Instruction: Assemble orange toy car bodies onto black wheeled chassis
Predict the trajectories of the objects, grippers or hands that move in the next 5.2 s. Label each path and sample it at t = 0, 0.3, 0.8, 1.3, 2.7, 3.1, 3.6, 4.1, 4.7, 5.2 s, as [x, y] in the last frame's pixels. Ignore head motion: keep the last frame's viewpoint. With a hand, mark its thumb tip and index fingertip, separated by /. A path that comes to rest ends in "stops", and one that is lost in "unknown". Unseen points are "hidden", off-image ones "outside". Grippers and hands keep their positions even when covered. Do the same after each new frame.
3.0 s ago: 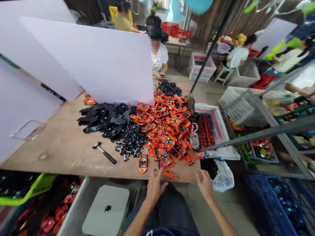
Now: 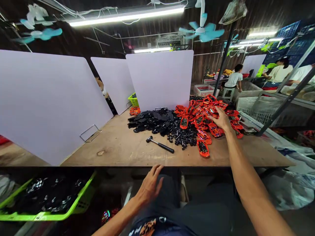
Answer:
black toy car chassis: hidden hidden [160, 131] [145, 151] [156, 153] [161, 152] [160, 153] [146, 152] [154, 154] [154, 156]
orange toy car body: hidden hidden hidden [198, 147] [203, 144] [200, 140] [175, 141] [165, 144] [157, 152] [156, 154]
left hand: [161, 179]/[164, 167] [150, 154]/[151, 148] [149, 133]/[154, 138] [147, 147]/[144, 145] [154, 147]/[152, 152] [158, 146]/[157, 151] [157, 147]/[156, 152] [144, 146]/[143, 152] [148, 145]/[155, 151] [153, 150]/[154, 154]
right hand: [208, 114]/[213, 107] [175, 132]/[173, 130] [164, 130]/[158, 129] [166, 141]/[167, 141] [199, 147]/[205, 142] [197, 136]/[201, 133] [177, 143]/[177, 135] [165, 149]/[164, 142] [157, 157]/[155, 146] [157, 160]/[155, 149]

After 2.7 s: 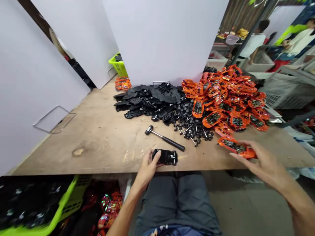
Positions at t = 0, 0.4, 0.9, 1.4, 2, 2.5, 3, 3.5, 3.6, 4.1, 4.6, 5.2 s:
black toy car chassis: [165, 157] [172, 155] [171, 157] [151, 157] [163, 160] [162, 162] [162, 160] [162, 160] [163, 159] [174, 153] [179, 153] [176, 154]
orange toy car body: [236, 147] [229, 140] [197, 144] [177, 142] [167, 158] [165, 159] [164, 158] [163, 158] [163, 157] [174, 156] [179, 156] [176, 152]
left hand: [162, 150]/[158, 153] [169, 150]/[164, 151] [168, 152]/[163, 153] [147, 151]/[145, 154] [152, 149]/[162, 152] [162, 156]/[161, 157] [161, 153]/[159, 157] [161, 151]/[159, 157] [162, 151]/[159, 157] [171, 159]/[172, 155] [178, 162]/[175, 156] [176, 158]/[170, 150]
right hand: [232, 153]/[235, 142] [225, 134]/[227, 127] [201, 148]/[198, 132] [177, 150]/[174, 139] [168, 165]/[164, 149] [167, 165]/[163, 151] [166, 168]/[162, 153] [166, 169]/[166, 153] [165, 168]/[165, 152] [176, 158]/[176, 152] [177, 156]/[178, 152] [178, 160]/[183, 145]

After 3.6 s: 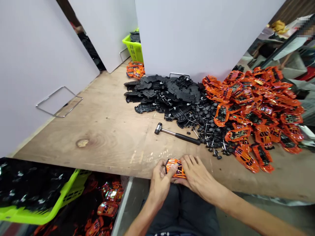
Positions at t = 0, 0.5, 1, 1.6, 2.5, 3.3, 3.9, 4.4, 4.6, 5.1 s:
small black-handled hammer: [177, 135] [177, 135] [177, 135] [177, 135] [177, 135] [192, 152] [207, 181] [212, 173] [210, 163] [214, 167]
black toy car chassis: [176, 170] [192, 167] [197, 167] [196, 171] [191, 167] [178, 194] [177, 193] [177, 193] [180, 200] [183, 179]
orange toy car body: [177, 168] [192, 171] [196, 170] [195, 168] [190, 171] [170, 206] [169, 205] [169, 205] [187, 210] [182, 173]
left hand: [179, 164]/[172, 167] [188, 175]/[188, 168] [194, 177]/[191, 169] [197, 177]/[188, 163] [186, 173]/[191, 169] [178, 201]/[186, 195] [176, 198]/[185, 192] [177, 195]/[185, 190] [183, 195]/[187, 193] [182, 184]/[183, 169]
right hand: [176, 180]/[178, 160] [194, 174]/[194, 166] [195, 172]/[195, 165] [196, 177]/[202, 159] [193, 170]/[192, 165] [196, 163]/[189, 155] [215, 186]/[197, 178] [215, 177]/[199, 168] [213, 168]/[205, 158] [193, 178]/[192, 172]

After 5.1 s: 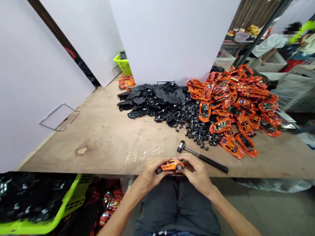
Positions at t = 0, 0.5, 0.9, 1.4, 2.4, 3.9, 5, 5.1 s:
black toy car chassis: [170, 169] [172, 168] [99, 127] [68, 119] [76, 115] stops
orange toy car body: [170, 165] [172, 164] [94, 124] [68, 122] [81, 117] stops
black toy car chassis: hidden hidden hidden hidden hidden [156, 164] [149, 161] [149, 162]
orange toy car body: [220, 126] [220, 126] [220, 126] [233, 118] [160, 149] [170, 134] [166, 133] [166, 134]
metal axle with black wheels: hidden hidden hidden hidden [182, 130] [162, 156] [159, 160] [159, 161]
left hand: [170, 174]/[171, 161] [174, 168]/[174, 160] [96, 124]/[93, 127] [59, 115]/[64, 118] [153, 144]/[153, 149] [149, 153]/[151, 150] [147, 157]/[143, 159] [146, 158]/[142, 159]
right hand: [180, 168]/[178, 163] [182, 166]/[181, 159] [226, 129]/[222, 120] [240, 115]/[239, 114] [177, 130]/[178, 129] [165, 163]/[163, 144] [166, 136]/[164, 132] [165, 137]/[162, 134]

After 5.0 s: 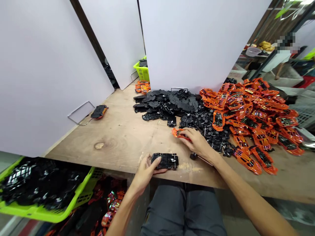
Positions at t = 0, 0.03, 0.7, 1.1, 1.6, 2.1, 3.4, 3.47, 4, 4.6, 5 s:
small black-handled hammer: [209, 163] [209, 163] [209, 163] [209, 163] [209, 163] [209, 163] [209, 163] [209, 163] [209, 163] [212, 168] [216, 175]
black toy car chassis: [165, 161] [164, 162] [165, 164] [167, 167] [166, 167] [186, 165] [185, 167] [186, 167] [195, 174] [187, 186] [186, 186]
orange toy car body: [183, 135] [182, 136] [174, 147] [166, 163] [165, 163] [187, 168] [187, 170] [188, 169] [199, 171] [182, 198] [179, 197]
left hand: [164, 157]/[158, 158] [163, 157]/[157, 158] [151, 149]/[161, 159] [164, 157]/[163, 159] [165, 158]/[159, 159] [185, 170]/[185, 168] [186, 167]/[182, 166] [184, 166]/[182, 166] [197, 188]/[194, 169] [188, 191]/[194, 186] [187, 189]/[193, 185]
right hand: [181, 139]/[178, 135] [180, 139]/[177, 136] [171, 157]/[171, 145] [166, 173]/[164, 156] [166, 175]/[167, 155] [191, 168]/[191, 164] [193, 171]/[189, 164] [192, 171]/[189, 165] [194, 172]/[193, 167] [214, 174]/[204, 164] [214, 179]/[199, 166]

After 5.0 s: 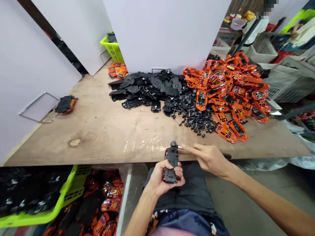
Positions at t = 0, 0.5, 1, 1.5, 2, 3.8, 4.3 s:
small black-handled hammer: [198, 151] [193, 147] [197, 140] stops
black toy car chassis: [171, 165] [169, 164] [167, 167] [171, 154] [172, 152] [102, 121] [69, 102]
orange toy car body: [164, 176] [163, 174] [173, 162] [172, 150] [173, 149] [98, 116] [66, 98]
left hand: [171, 167]/[178, 163] [170, 165]/[176, 161] [176, 166]/[173, 159] [173, 155]/[175, 146] [174, 154]/[174, 147] [113, 122]/[101, 121] [140, 98]/[135, 100]
right hand: [196, 154]/[181, 146] [190, 148]/[178, 142] [190, 147]/[188, 137] [177, 155]/[177, 148] [177, 153]/[178, 146] [205, 135]/[204, 129] [176, 118]/[173, 115]

